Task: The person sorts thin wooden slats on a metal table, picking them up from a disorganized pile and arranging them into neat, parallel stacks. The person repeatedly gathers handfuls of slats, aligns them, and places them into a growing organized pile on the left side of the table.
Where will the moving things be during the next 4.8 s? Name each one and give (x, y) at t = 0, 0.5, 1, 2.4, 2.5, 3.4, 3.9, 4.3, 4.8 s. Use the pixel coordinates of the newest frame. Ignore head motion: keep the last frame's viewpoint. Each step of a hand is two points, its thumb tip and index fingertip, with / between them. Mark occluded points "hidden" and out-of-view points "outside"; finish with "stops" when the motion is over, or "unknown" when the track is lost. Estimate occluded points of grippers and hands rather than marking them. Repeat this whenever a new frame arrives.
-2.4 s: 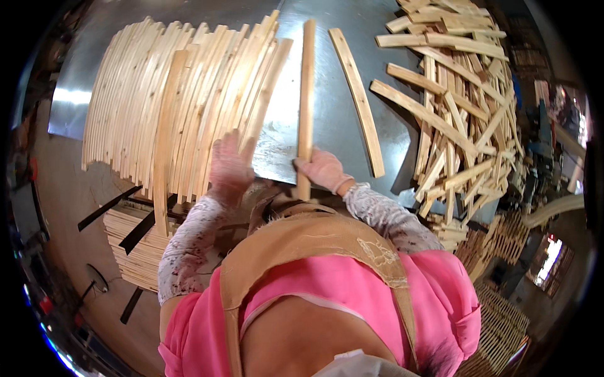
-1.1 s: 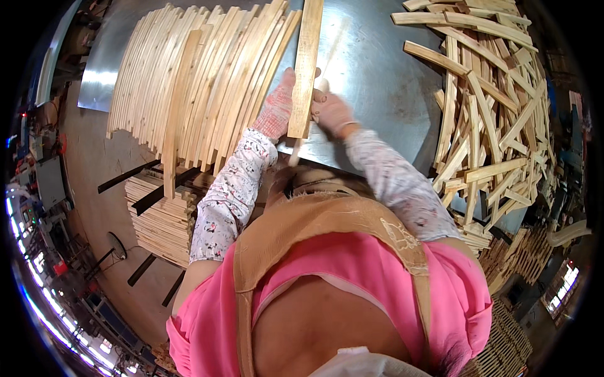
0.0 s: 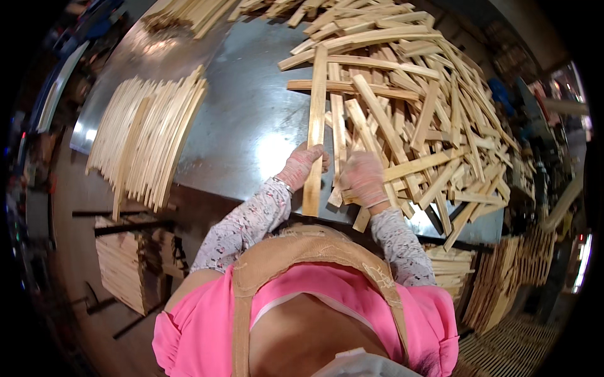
flat yellowish wooden slat: (316, 127) (229, 125) (193, 147) hidden hidden hidden hidden hidden hidden
thin wooden slat: (338, 130) (309, 134) hidden hidden hidden hidden hidden hidden hidden
bundle of wooden slats: hidden hidden hidden hidden hidden (310, 84) (281, 113) (271, 123) (239, 120)
long wooden slat: hidden hidden hidden hidden hidden (279, 115) (221, 123) (227, 119) hidden
left hand: (321, 148)/(322, 147) (221, 148)/(228, 151) (127, 176)/(128, 172) (276, 18)/(263, 2) (313, 22)/(301, 2) (261, 131)/(274, 134) (219, 154)/(230, 153) (217, 175)/(212, 150) (240, 172)/(229, 151)
right hand: (346, 162)/(355, 149) (288, 103)/(296, 103) (207, 145)/(208, 141) (400, 133)/(415, 122) (399, 134)/(413, 125) (297, 110)/(302, 104) (263, 129)/(273, 125) (264, 147)/(280, 137) (230, 146)/(246, 134)

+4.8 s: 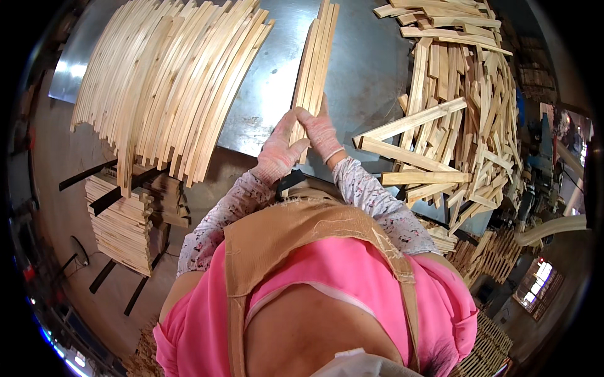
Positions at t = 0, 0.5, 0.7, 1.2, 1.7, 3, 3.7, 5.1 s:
bundle of wooden slats: (313, 77) (267, 88) (280, 77) (315, 83) (299, 62) hidden hidden hidden
pale wooden slat: hidden hidden hidden hidden hidden hidden (328, 83) (254, 64)
flat wooden slat: hidden hidden hidden hidden hidden (429, 110) (417, 160) (339, 101)
left hand: (309, 143)/(290, 111) (257, 103)/(268, 107) (275, 93)/(266, 78) (295, 116)/(284, 106) (284, 136)/(269, 117) outside (318, 100)/(310, 90) (312, 138)/(301, 127)
right hand: (299, 108)/(314, 93) (264, 125)/(288, 99) (272, 113)/(275, 102) (313, 120)/(321, 115) (331, 81)/(333, 78) (373, 71)/(380, 69) (417, 168)/(424, 155) (338, 107)/(333, 106)

